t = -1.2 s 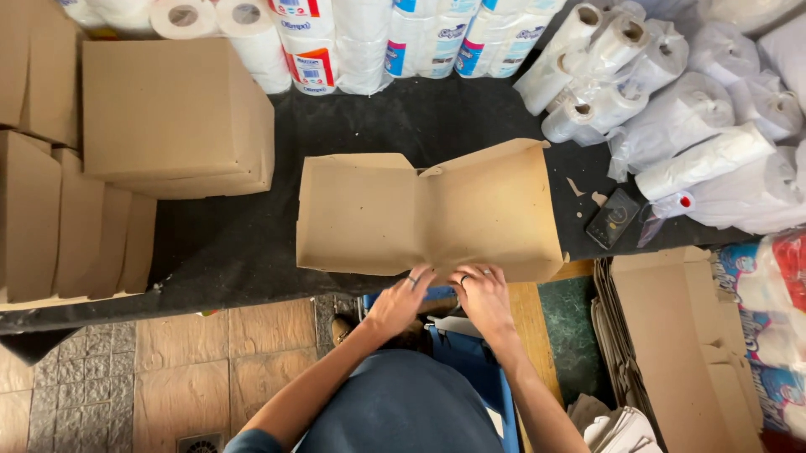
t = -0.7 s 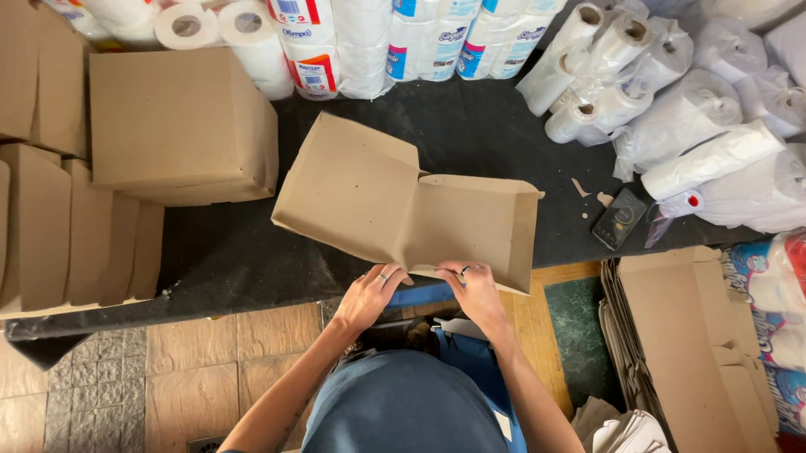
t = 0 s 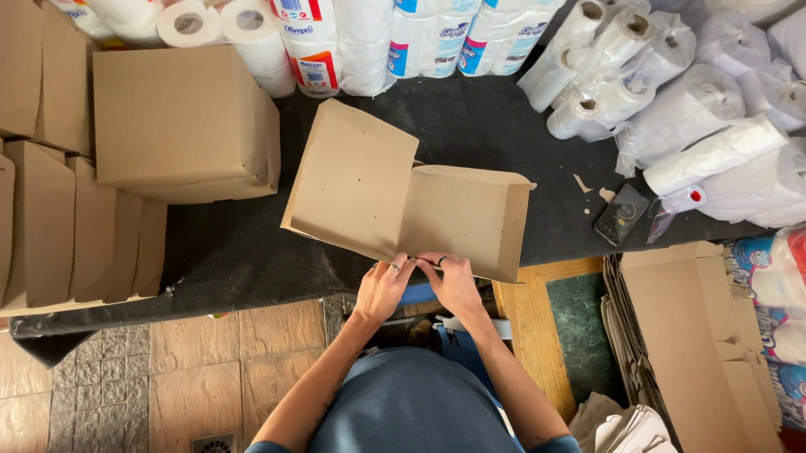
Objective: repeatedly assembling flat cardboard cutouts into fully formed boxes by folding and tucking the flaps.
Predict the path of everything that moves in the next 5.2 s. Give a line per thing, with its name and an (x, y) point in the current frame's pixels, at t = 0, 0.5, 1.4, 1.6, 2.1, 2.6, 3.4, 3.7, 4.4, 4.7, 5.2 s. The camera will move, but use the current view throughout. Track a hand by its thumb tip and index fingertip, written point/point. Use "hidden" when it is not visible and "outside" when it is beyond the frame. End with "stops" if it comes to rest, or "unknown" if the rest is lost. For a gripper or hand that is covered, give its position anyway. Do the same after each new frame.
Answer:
brown cardboard box with hinged lid: (407, 201) (412, 198) (433, 196) (456, 200) (449, 197) (451, 197) (419, 187) (419, 179) stops
left hand: (404, 266)/(412, 264) (398, 260)/(385, 258) (408, 256)/(398, 260) (404, 259)/(394, 262) (408, 269)/(374, 260) (475, 302)/(485, 282) (404, 279)/(393, 284) (410, 277)/(398, 274) (438, 276)/(432, 271) (436, 267)/(428, 269) (438, 266)/(429, 267)
right hand: (421, 261)/(418, 258) (418, 263)/(418, 261) (429, 267)/(426, 260) (431, 268)/(442, 275) (420, 272)/(417, 248) (514, 267)/(492, 255) (422, 268)/(419, 270) (425, 272)/(420, 266) (460, 284)/(455, 281) (463, 273)/(460, 274) (452, 269)/(456, 257)

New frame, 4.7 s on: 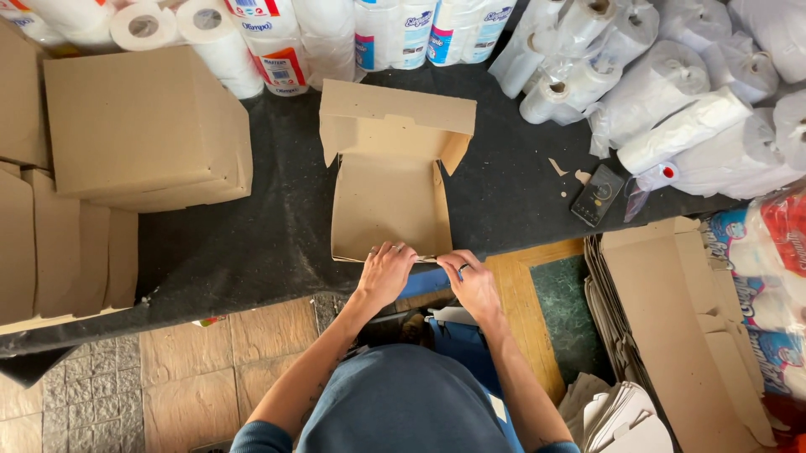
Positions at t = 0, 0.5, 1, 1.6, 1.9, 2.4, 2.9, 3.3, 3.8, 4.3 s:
brown cardboard box with hinged lid: (393, 172) (389, 169) (391, 170) (386, 172) (386, 193) (388, 209) (389, 212) (387, 213) (391, 214) (348, 221)
left hand: (415, 259)/(408, 261) (416, 259)/(408, 260) (416, 260)/(409, 261) (392, 263)/(402, 263) (381, 256)/(390, 254) (321, 265)/(318, 261) (340, 248)/(341, 250) (333, 246)/(333, 247) (338, 249)/(334, 245) (319, 275)/(315, 264)
right hand: (440, 263)/(438, 265) (430, 261)/(434, 247) (430, 262)/(433, 258) (449, 125)/(450, 65) (451, 174)/(428, 133) (425, 283)/(417, 243) (433, 252)/(457, 223) (439, 245)/(443, 239) (434, 256)/(433, 242) (394, 279)/(399, 245)

